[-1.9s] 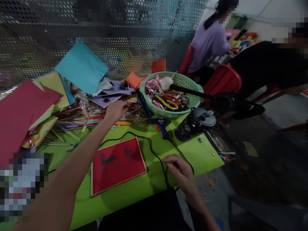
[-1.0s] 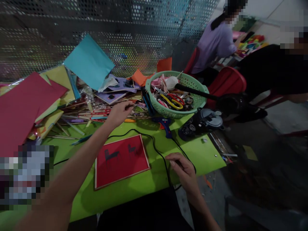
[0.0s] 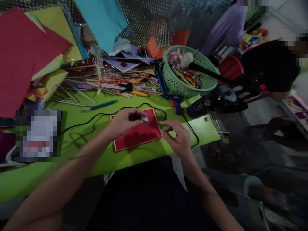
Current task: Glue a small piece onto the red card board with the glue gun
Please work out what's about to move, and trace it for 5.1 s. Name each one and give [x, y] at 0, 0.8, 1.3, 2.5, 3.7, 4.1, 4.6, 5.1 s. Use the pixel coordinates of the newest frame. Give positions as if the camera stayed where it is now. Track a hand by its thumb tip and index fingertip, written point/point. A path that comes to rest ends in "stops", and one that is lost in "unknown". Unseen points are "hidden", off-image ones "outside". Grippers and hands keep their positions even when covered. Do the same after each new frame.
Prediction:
small grey metal sharpener: [145, 119] [136, 122] [126, 123] hidden [136, 108] [136, 109] [137, 111] [139, 112]
thin wooden stick: [164, 128] [123, 105] [114, 99] [115, 98] [131, 106] [132, 108] [134, 110] hidden
left hand: [146, 122]/[146, 117] [127, 107]/[126, 105] [116, 98]/[116, 98] [118, 99]/[117, 100] [133, 110]/[135, 105] [138, 111]/[138, 106] [138, 114]/[139, 108] [139, 115]/[141, 112]
right hand: [163, 130]/[160, 124] [137, 124]/[134, 121] [132, 125]/[126, 123] [130, 126]/[128, 125] [137, 107]/[136, 109] [138, 108]/[138, 112] [138, 110]/[140, 114] [139, 112]/[141, 115]

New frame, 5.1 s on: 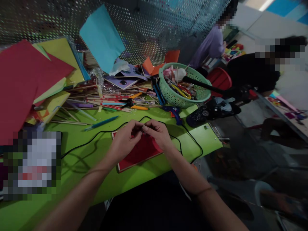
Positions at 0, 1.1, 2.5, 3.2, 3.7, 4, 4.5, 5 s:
right hand: [142, 128]/[145, 130] [143, 128]/[141, 125] [144, 130]/[139, 128] stops

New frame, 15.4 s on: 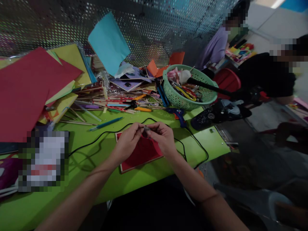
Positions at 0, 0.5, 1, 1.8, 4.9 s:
small grey metal sharpener: [146, 130] [145, 130] [146, 130] [145, 129] [154, 127]
left hand: [144, 129]/[145, 131] [143, 129]/[145, 132] [144, 128]/[144, 132] [140, 128]/[142, 129] [103, 205]/[106, 189]
right hand: [146, 132]/[147, 128] [145, 133]/[147, 129] [145, 133]/[146, 129] [145, 133]/[146, 129] [153, 130]/[154, 125]

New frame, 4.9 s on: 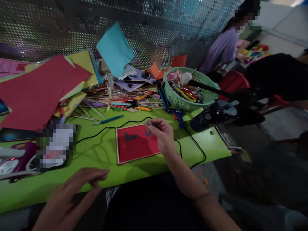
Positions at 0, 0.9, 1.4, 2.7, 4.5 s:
small grey metal sharpener: [149, 124] [144, 125] [145, 125] [144, 126] [180, 136]
thin wooden stick: [99, 179] [141, 123] [142, 123] [142, 123] hidden
left hand: [98, 186]/[103, 175] [141, 123]/[140, 129] [143, 123]/[142, 129] [143, 125]/[139, 131] unknown
right hand: [148, 126]/[150, 122] [144, 127]/[145, 123] [145, 127]/[146, 124] [144, 128]/[147, 125] [178, 139]/[183, 134]

